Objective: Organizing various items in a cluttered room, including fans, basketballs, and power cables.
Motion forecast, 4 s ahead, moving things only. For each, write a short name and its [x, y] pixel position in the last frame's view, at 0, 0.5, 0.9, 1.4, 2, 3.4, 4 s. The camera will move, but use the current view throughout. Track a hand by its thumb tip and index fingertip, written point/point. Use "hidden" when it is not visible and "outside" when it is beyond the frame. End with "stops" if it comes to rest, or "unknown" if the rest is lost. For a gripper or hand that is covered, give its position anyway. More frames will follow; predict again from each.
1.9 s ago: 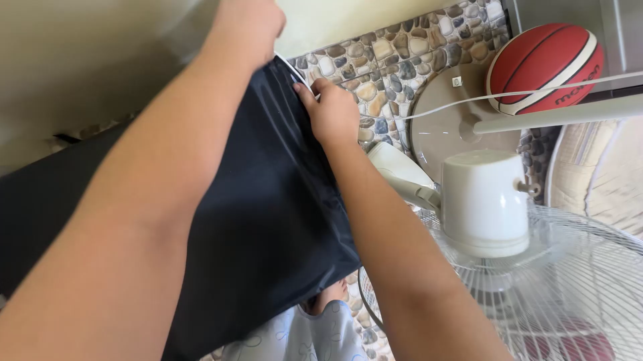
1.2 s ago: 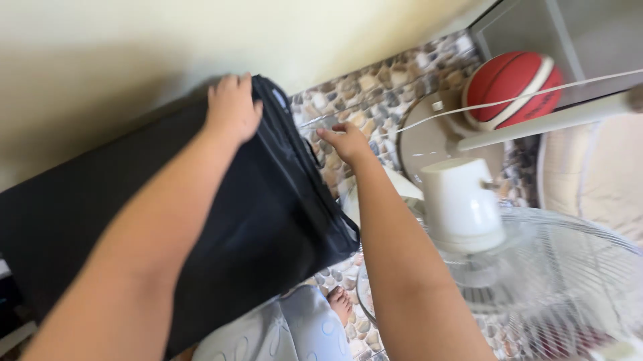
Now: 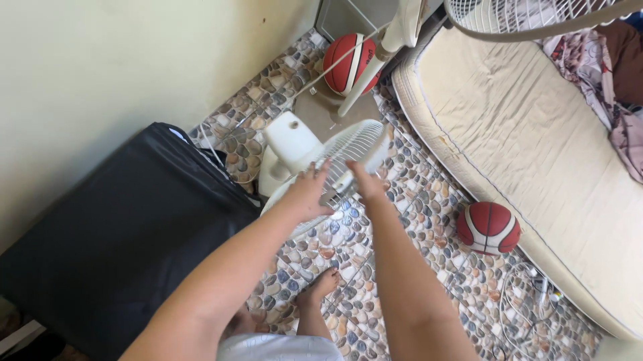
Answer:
white desk fan: [316, 168] [263, 139] [257, 124] [241, 104] [251, 118] stops
white and tan pedestal fan: [404, 30] [404, 30] [404, 30] [404, 30] [404, 30] [345, 108] outside
left hand: [332, 216]/[328, 157] [299, 168]/[259, 120] [289, 150]/[251, 95] [255, 128]/[236, 74] [313, 165]/[316, 149] [305, 108]/[309, 92] [352, 203]/[357, 203]
right hand: [349, 165]/[364, 174] [281, 108]/[312, 111] [280, 90]/[310, 101] [304, 120]/[309, 125] [328, 146]/[331, 140] [327, 157]/[335, 137] [383, 166]/[388, 164]

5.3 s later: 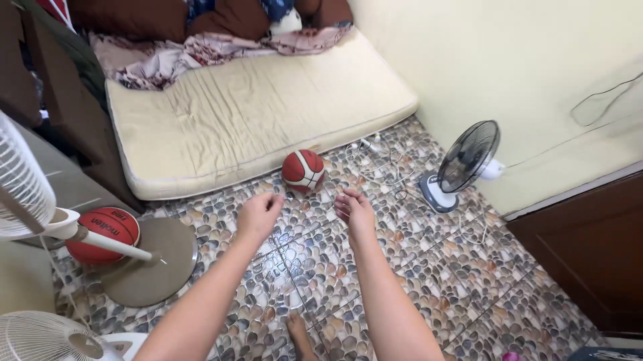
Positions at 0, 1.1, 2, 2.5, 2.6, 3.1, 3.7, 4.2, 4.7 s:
red basketball with white stripes: [303, 171] [303, 171] [303, 171] [303, 171] [303, 171] [303, 171] [303, 171] [298, 170] [298, 196]
left hand: [283, 196]/[278, 201] [335, 140]/[333, 155] [328, 59]/[326, 73] [333, 64]/[334, 79] [327, 68]/[329, 81] [300, 105]/[293, 108] [304, 164]/[302, 168] [301, 184]/[299, 190] [289, 195]/[287, 215]
right hand: [348, 199]/[345, 193] [419, 130]/[412, 126] [389, 43]/[380, 43] [376, 45]/[368, 47] [369, 45]/[362, 47] [348, 70]/[340, 74] [309, 128]/[307, 134] [297, 163]/[293, 154] [295, 165]/[295, 165]

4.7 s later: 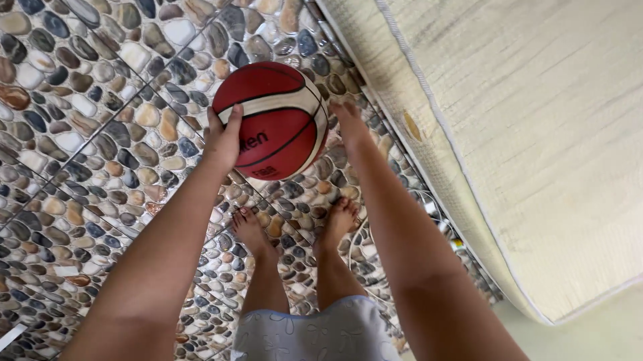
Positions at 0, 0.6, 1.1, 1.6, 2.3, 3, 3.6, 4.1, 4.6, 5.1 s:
red basketball with white stripes: [269, 120] [224, 176] hidden hidden hidden hidden hidden hidden hidden hidden
left hand: [238, 107]/[205, 108] [151, 162]/[120, 133] unknown
right hand: [333, 101]/[347, 98] [360, 143]/[342, 142] unknown

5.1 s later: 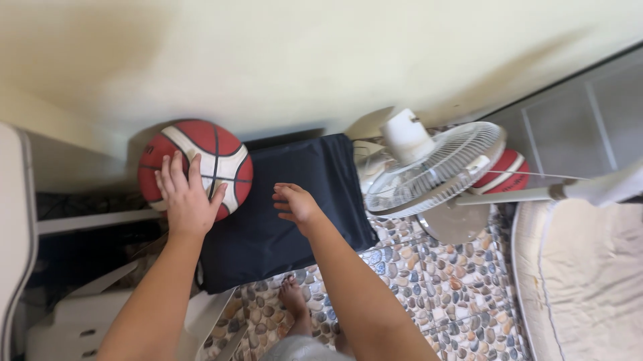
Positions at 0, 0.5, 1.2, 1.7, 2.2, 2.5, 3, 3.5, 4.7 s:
white and tan pedestal fan: [573, 191] [573, 191] [573, 191] [573, 191] [573, 191] outside [614, 137] [579, 118] [631, 99]
red basketball with white stripes: [196, 170] [287, 203] stops
left hand: [226, 184]/[195, 154] [343, 194]/[334, 160] outside outside outside outside outside outside outside
right hand: [278, 188]/[274, 185] [380, 203]/[372, 199] outside outside outside outside outside outside outside

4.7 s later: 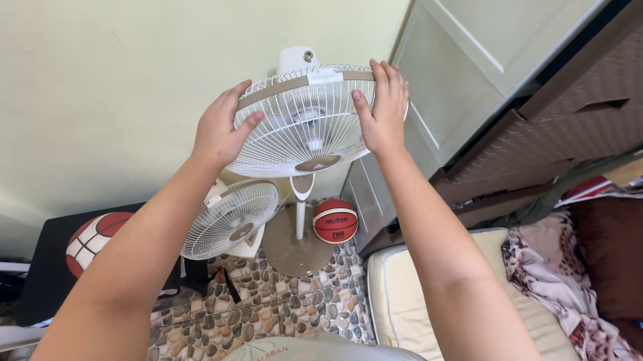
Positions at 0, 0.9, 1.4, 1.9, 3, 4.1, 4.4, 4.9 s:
white and tan pedestal fan: [306, 165] [307, 165] [309, 149] [312, 143] [319, 191] stops
red basketball with cream stripes: [335, 221] [335, 221] [335, 221] [335, 221] [335, 221] [344, 256] [351, 293] [315, 293]
left hand: [265, 115]/[247, 81] [248, 61]/[245, 55] [249, 24]/[249, 35] [249, 33]/[237, 31] [321, 263]/[328, 249] [347, 296]/[349, 280] [326, 274]/[332, 279] [282, 291]/[292, 291]
right hand: [353, 93]/[373, 63] [344, 34]/[353, 30] outside/[359, 5] [352, 3]/[367, 7] [378, 257]/[392, 248] [361, 244]/[369, 234] [360, 263]/[368, 263] [324, 258]/[327, 254]

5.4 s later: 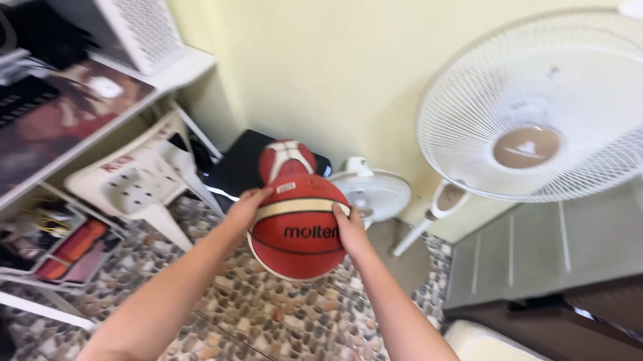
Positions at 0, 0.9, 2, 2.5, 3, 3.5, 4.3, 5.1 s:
red basketball with white stripes: [287, 162] [287, 162] [287, 162] [313, 149] [315, 155] [306, 136] [296, 121] [301, 142]
red basketball with cream stripes: [299, 227] [271, 171] [264, 168] [257, 145] [267, 128] [267, 114] [258, 117] hidden
left hand: [265, 188]/[265, 191] [233, 163]/[206, 169] [258, 154]/[252, 147] [257, 156]/[240, 141] [268, 140]/[255, 124] [267, 138]/[267, 115] [283, 157]/[297, 140] [303, 248]/[338, 238]
right hand: [334, 204]/[345, 204] [246, 143]/[251, 128] [300, 162]/[302, 169] [312, 166]/[330, 170] [336, 162]/[350, 175] [323, 150]/[335, 155] [324, 166]/[338, 168] [290, 325]/[302, 328]

